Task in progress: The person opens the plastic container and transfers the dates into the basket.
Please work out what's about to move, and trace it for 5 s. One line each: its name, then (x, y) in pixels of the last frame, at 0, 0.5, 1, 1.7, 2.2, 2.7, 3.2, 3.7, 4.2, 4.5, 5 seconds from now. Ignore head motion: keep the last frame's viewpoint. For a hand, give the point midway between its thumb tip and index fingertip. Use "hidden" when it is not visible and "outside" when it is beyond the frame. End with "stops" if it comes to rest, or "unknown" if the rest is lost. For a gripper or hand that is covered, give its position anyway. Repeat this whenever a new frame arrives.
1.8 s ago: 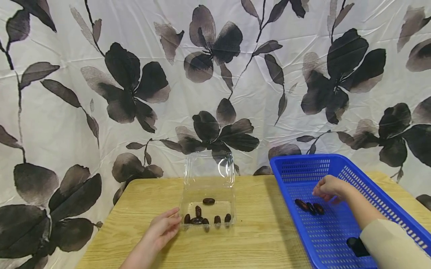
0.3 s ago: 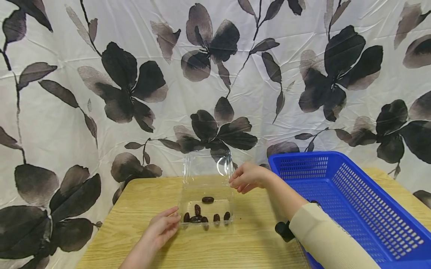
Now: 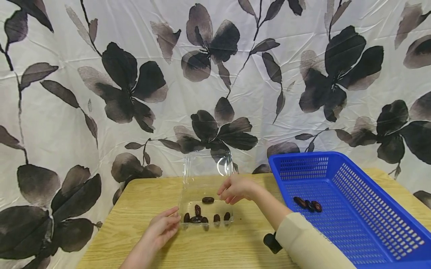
dark brown date: (216, 218) (216, 218) (214, 213) (212, 206) (215, 190) (228, 180) (239, 175) (253, 171) (278, 175) (286, 179) (300, 187)
right hand: (214, 197) (208, 209) (210, 217) (200, 201) (204, 186) (217, 175) (228, 171) (243, 167) (266, 170) (274, 173) (288, 183)

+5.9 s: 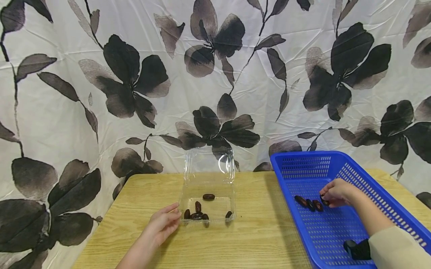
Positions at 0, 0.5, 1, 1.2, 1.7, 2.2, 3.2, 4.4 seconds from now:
dark brown date: (327, 203) (340, 212) stops
dark brown date: (228, 214) (228, 214) (228, 214) (228, 214) (228, 214) (228, 214) (210, 209) (206, 195)

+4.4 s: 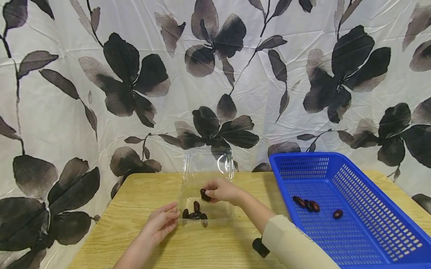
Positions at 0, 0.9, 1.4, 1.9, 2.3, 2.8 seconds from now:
dark brown date: (205, 195) (212, 181) (229, 171) (254, 165) (273, 163) (292, 167)
right hand: (198, 192) (205, 178) (222, 168) (245, 161) (263, 160) (284, 163)

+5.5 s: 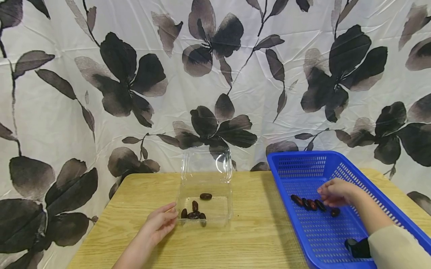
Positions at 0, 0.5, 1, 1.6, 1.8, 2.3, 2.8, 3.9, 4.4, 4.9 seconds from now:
dark brown date: (202, 217) (202, 217) (202, 217) (202, 217) (202, 217) (202, 217) (202, 217) (200, 213) (200, 200) (198, 187)

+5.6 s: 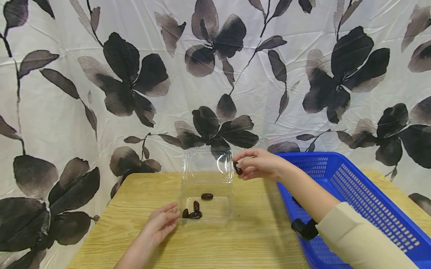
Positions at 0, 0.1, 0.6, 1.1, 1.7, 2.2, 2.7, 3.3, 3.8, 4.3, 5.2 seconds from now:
dark brown date: (237, 167) (247, 166) (285, 176) (296, 201) (302, 213) (302, 215) stops
right hand: (229, 163) (238, 162) (274, 170) (284, 196) (290, 208) (290, 209) (282, 192) (275, 166) (258, 162) (241, 168) (206, 192)

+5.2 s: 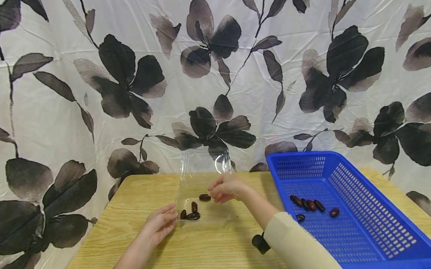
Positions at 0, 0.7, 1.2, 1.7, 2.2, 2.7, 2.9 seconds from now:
dark brown date: (194, 207) (194, 207) (193, 207) (194, 206) (195, 201) (195, 193) (195, 188)
right hand: (204, 192) (190, 203) (187, 207) (188, 205) (189, 199) (188, 191) (189, 187)

